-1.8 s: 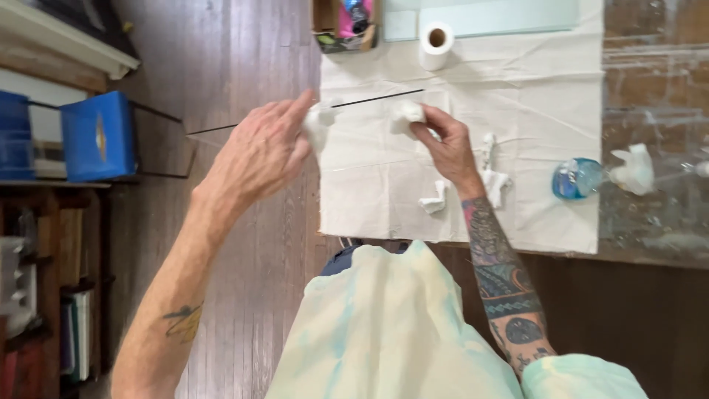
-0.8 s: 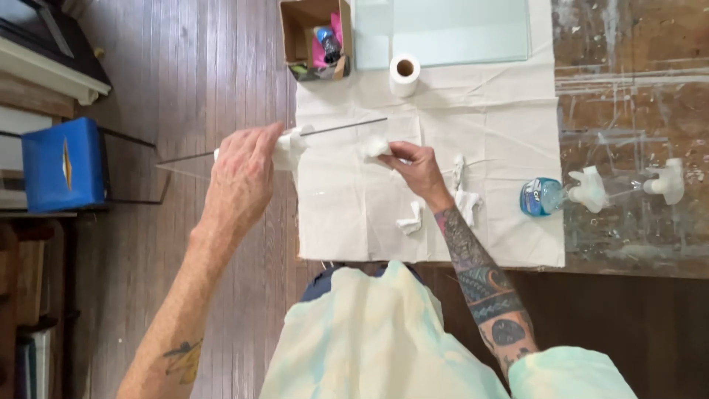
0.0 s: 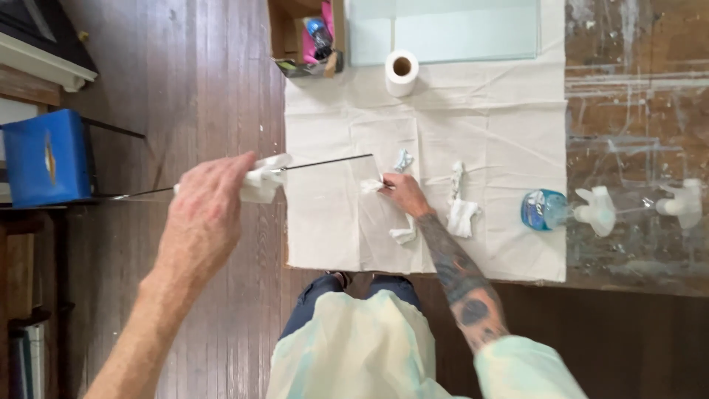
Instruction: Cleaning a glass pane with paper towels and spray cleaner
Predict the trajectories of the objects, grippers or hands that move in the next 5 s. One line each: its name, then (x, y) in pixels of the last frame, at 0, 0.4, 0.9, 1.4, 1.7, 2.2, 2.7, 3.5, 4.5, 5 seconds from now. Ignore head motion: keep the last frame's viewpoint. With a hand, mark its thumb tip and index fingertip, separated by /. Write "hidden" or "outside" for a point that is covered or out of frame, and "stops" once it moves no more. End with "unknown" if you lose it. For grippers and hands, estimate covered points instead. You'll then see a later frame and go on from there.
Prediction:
clear glass pane: (253, 183) (250, 178) (253, 195) (253, 182) (250, 188) (271, 195) (246, 178) outside hidden outside
ragged white paper towel: (263, 178) (261, 175) (267, 169) (264, 171) (261, 174) (251, 166) (184, 167) outside outside outside
folded white paper towel: (372, 185) (369, 161) (379, 181) (377, 176) (450, 124) (397, 240) (348, 217) (214, 54) hidden hidden
left hand: (233, 188)/(253, 159) (235, 179)/(253, 151) (237, 174)/(254, 147) (235, 179)/(255, 150) (232, 185)/(250, 151) (230, 173)/(233, 165) (155, 177)/(162, 159) outside outside outside
right hand: (378, 191)/(380, 185) (363, 174)/(366, 163) (387, 183)/(386, 187) (376, 183)/(374, 176) (438, 133)/(461, 108) (410, 239)/(405, 241) (360, 220)/(355, 216) (225, 70)/(223, 35) unknown

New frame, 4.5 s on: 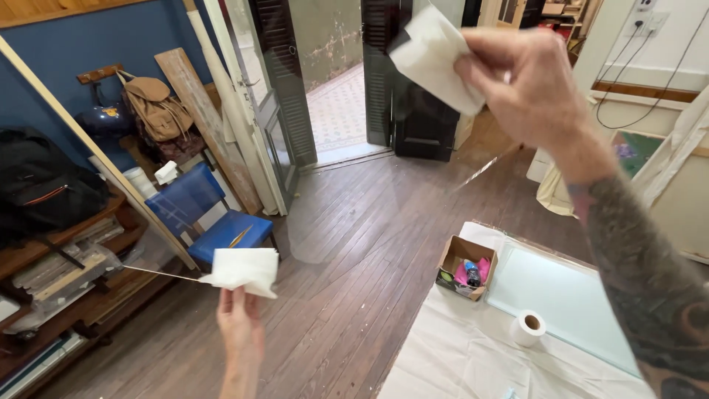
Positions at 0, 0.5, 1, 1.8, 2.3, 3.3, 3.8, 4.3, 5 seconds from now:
clear glass pane: (327, 161) (315, 130) (355, 150) (394, 378) (411, 384) (422, 380) (427, 381) outside outside
ragged white paper towel: (244, 272) (315, 255) (355, 265) (315, 364) (334, 354) (351, 366) (352, 372) stops
folded white paper towel: (436, 59) hidden hidden (482, 396) outside (500, 397) outside outside outside
left hand: (242, 285)/(235, 271) (307, 268)/(308, 255) (347, 277)/(346, 266) (314, 356)/(311, 356) (334, 348)/(332, 348) (348, 360)/(349, 360) (349, 366)/(350, 365) stops

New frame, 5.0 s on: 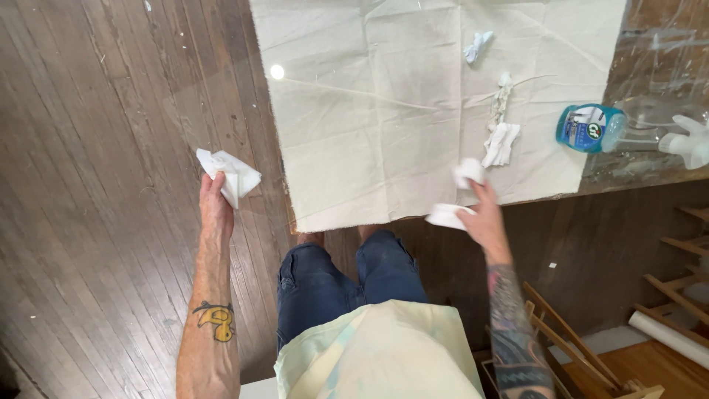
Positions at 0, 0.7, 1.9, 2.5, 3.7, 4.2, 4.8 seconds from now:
clear glass pane: (341, 139) (323, 125) (309, 108) (303, 102) (273, 93) (284, 100) (278, 101)
ragged white paper towel: (230, 174) (215, 181) (213, 178) (213, 146) (165, 110) (184, 147) (187, 142)
folded white paper towel: (449, 216) (454, 215) (211, 150) (182, 95) (235, 68) (210, 88) (212, 82)
small crumpled paper wad: (469, 173) (493, 167) stops
left hand: (221, 175)/(219, 168) (208, 186)/(209, 181) (188, 178)/(208, 161) (176, 135)/(211, 124) (94, 119)/(151, 90) (124, 152)/(188, 121) (129, 154)/(185, 122)
right hand: (458, 213)/(467, 178) (462, 212)/(470, 195) (235, 151)/(213, 149) (192, 97)/(185, 92) (263, 85)/(229, 56) (218, 114)/(194, 91) (227, 105)/(190, 95)

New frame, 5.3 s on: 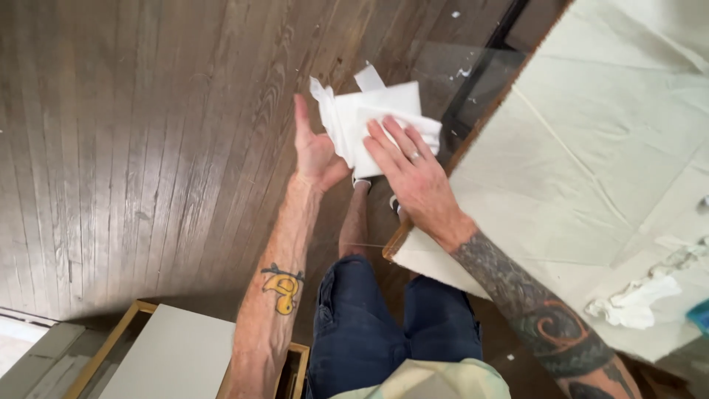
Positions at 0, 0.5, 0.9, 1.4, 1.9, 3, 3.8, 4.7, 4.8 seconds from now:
clear glass pane: (493, 155) (494, 159) (511, 156) (525, 157) (525, 152) (527, 159) stops
ragged white paper towel: (357, 111) (347, 123) (362, 108) (365, 123) (361, 111) (372, 141) (385, 116) (383, 94) (381, 129)
folded white paper towel: (397, 139) (391, 80) (388, 152) (436, 67) (424, 136) (527, 156) (537, 160) stops
left hand: (296, 98)/(380, 97) (287, 94)/(381, 91) (289, 97)/(378, 104) (295, 93)/(380, 97) (290, 80)/(378, 90) (343, 154)/(347, 144) (387, 113)/(375, 110) (390, 93)/(377, 93) (382, 129)/(369, 128)
right hand: (390, 162)/(367, 138) (393, 110)/(363, 83) (380, 170)/(360, 145) (423, 92)/(415, 51) (419, 158)/(398, 127) (509, 180)/(540, 134) (517, 180)/(540, 144) stops

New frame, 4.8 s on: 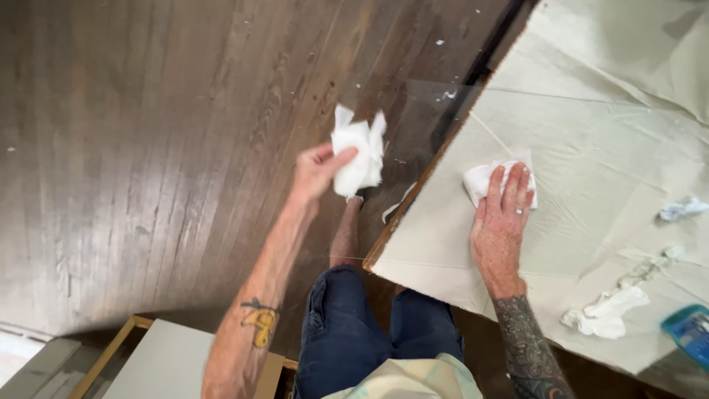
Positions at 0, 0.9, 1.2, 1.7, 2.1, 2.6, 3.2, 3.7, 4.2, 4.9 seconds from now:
clear glass pane: (493, 177) (493, 177) (493, 177) (493, 177) (493, 177) (493, 177) (473, 187) (467, 197) (460, 199) (453, 202)
ragged white paper towel: (358, 152) (362, 121) (362, 107) (363, 143) (362, 133) (305, 156) (328, 232) (330, 244) (324, 245) (319, 251)
folded white paper towel: (500, 182) (499, 186) (501, 185) (500, 186) (499, 188) (495, 187) (368, 227) (420, 123) (355, 225) (344, 233)
left hand: (357, 152)/(348, 151) (368, 125)/(358, 121) (359, 114)/(350, 113) (361, 150)/(354, 138) (358, 134)/(348, 126) (305, 147)/(310, 158) (309, 237)/(327, 225) (309, 260)/(324, 231) (289, 263)/(330, 238) (276, 273)/(327, 244)
right hand: (483, 200)/(497, 168) (482, 203)/(497, 170) (483, 202)/(496, 170) (487, 204)/(499, 172) (487, 208)/(497, 175) (481, 206)/(494, 173) (373, 246)/(343, 234) (437, 142)/(402, 106) (370, 236)/(331, 244) (342, 252)/(321, 243)

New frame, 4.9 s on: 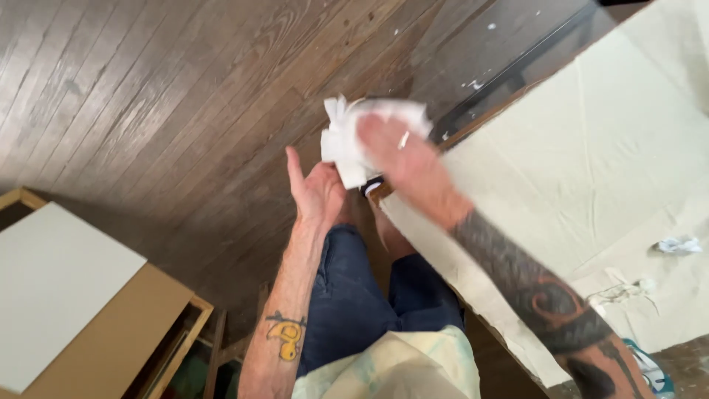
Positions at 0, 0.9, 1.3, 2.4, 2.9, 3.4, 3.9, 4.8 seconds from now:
clear glass pane: (515, 144) (520, 163) (555, 116) (594, 89) (589, 94) (605, 81) (599, 97) (608, 95)
ragged white paper towel: (343, 144) (356, 143) (412, 21) outside outside outside outside outside
folded white paper towel: (390, 127) (502, 79) (600, 149) (577, 24) (590, 12) outside (523, 16) outside
left hand: (283, 148)/(354, 141) (313, 139)/(351, 135) (389, 1)/(409, 9) outside outside outside outside outside
right hand: (376, 150)/(358, 129) (484, 117)/(492, 75) (579, 170)/(605, 135) (556, 54)/(564, 1) (562, 43)/outside (502, 16)/outside (510, 45)/outside (501, 38)/outside

